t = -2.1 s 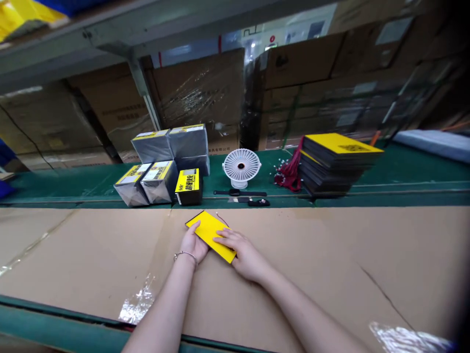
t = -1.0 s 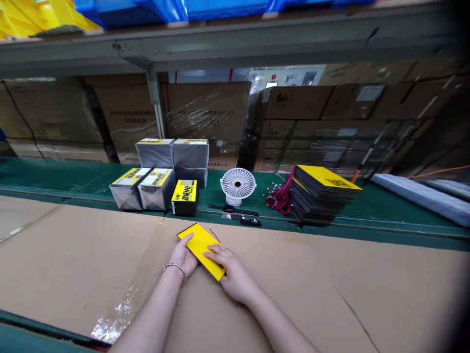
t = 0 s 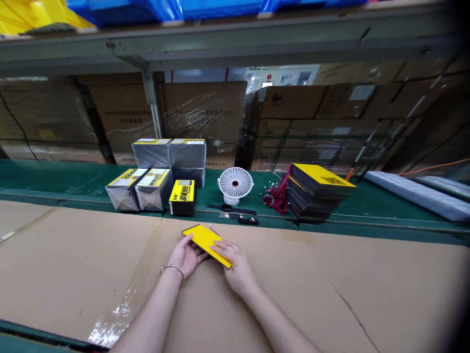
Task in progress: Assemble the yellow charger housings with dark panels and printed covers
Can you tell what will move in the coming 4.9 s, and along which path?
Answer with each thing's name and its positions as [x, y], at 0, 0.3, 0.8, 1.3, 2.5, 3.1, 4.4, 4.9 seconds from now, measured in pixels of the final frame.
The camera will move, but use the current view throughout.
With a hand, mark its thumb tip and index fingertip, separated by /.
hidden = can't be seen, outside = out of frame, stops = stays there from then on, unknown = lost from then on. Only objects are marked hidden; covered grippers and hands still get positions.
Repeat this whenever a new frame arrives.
flat yellow and black cover with red cord: [208, 243] [211, 243] [213, 240] [213, 240] [211, 243] [211, 244] [212, 243] [218, 236]
left hand: [194, 234]/[200, 233] [195, 234]/[201, 232] [195, 234]/[201, 232] [194, 233]/[200, 232] [181, 231]/[178, 227] [186, 230]/[184, 226] [178, 232]/[179, 232] [182, 230]/[187, 230]
right hand: [225, 260]/[211, 247] [228, 260]/[213, 246] [227, 257]/[216, 245] [226, 259]/[214, 245] [224, 253]/[215, 243] [221, 251]/[215, 244] [230, 249]/[225, 243] [243, 251]/[235, 236]

